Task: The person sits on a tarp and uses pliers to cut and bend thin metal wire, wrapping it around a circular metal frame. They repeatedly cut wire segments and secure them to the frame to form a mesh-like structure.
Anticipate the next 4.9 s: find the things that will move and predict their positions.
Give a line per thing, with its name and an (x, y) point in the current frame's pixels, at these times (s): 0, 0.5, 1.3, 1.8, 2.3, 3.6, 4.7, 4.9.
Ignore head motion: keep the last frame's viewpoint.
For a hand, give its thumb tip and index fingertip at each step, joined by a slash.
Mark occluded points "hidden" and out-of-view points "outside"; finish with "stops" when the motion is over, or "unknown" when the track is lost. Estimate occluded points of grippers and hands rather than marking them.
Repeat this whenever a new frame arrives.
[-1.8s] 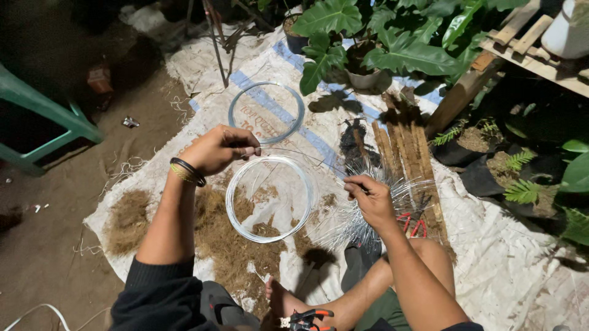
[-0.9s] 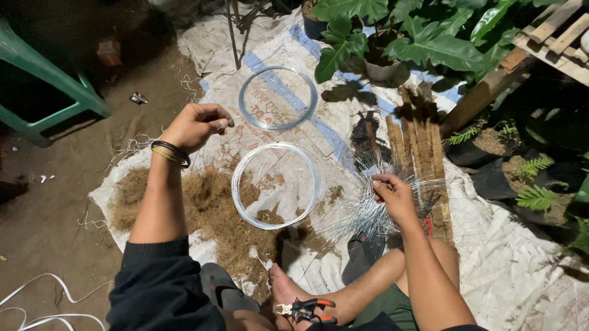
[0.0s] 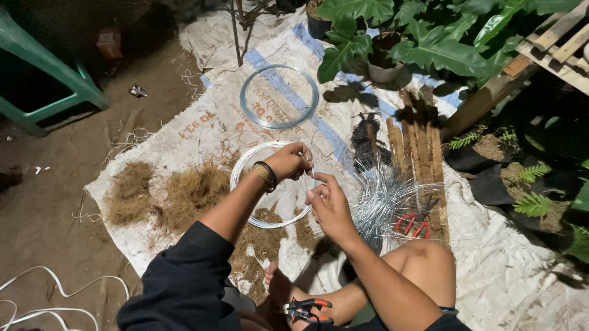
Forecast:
long thin metal wire strand: (306, 182) (305, 174) (293, 205) (306, 175) (287, 193) (282, 234) (270, 280) (277, 272)
left hand: (312, 164)/(309, 160) (305, 144)/(308, 151) (287, 131)/(288, 138) (303, 138)/(304, 143) (280, 124)/(282, 130) (233, 117)/(238, 121) (154, 96)/(162, 99) (151, 96)/(157, 99)
right hand: (309, 194)/(312, 178) (308, 206)/(304, 204) (293, 286)/(294, 289) (308, 206)/(300, 199) (301, 263)/(297, 262) (322, 310)/(320, 305) (254, 262)/(244, 271) (253, 261)/(243, 271)

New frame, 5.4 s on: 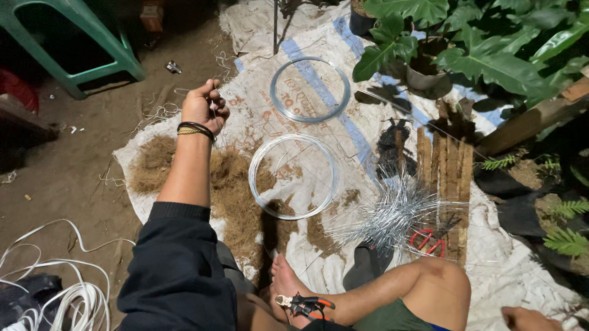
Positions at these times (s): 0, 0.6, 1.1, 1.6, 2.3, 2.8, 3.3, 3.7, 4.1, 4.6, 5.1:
long thin metal wire strand: (318, 257) (316, 256) (317, 255) (314, 254) (271, 149) (258, 131) (291, 120) (304, 135) (317, 137) (313, 137) (308, 141)
left hand: (210, 78)/(215, 81) (205, 80)/(209, 83) (200, 79)/(204, 82) (191, 68)/(199, 74) (178, 37)/(201, 50) (216, 51)/(229, 55) (284, 73)/(293, 79) (283, 84)/(288, 85) (283, 83)/(286, 85) (264, 76)/(265, 80) (260, 78)/(263, 78)
right hand: (275, 239)/(265, 252) (275, 238)/(262, 247) (276, 238)/(260, 246) (437, 256)/(441, 250) (331, 192)/(323, 184) (293, 149)/(289, 137) (302, 130)/(300, 120) (346, 131)/(341, 128) (376, 141)/(372, 140) (385, 157)/(375, 150) (378, 168)/(368, 157)

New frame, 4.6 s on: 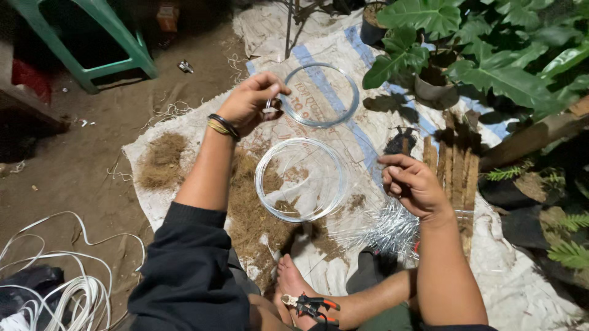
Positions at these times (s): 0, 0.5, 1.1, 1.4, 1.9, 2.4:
long thin metal wire strand: (322, 147) (317, 151) (337, 143) (346, 137) (345, 147) (316, 119)
left hand: (278, 87)/(278, 90) (274, 88)/(276, 89) (334, 130)/(335, 133) (335, 128)/(334, 130) (337, 136)/(334, 137) (223, 68)/(227, 67)
right hand: (392, 170)/(382, 162) (385, 180)/(376, 169) (343, 154)/(340, 146) (361, 145)/(356, 146) (358, 154)/(369, 147) (408, 155)/(418, 155)

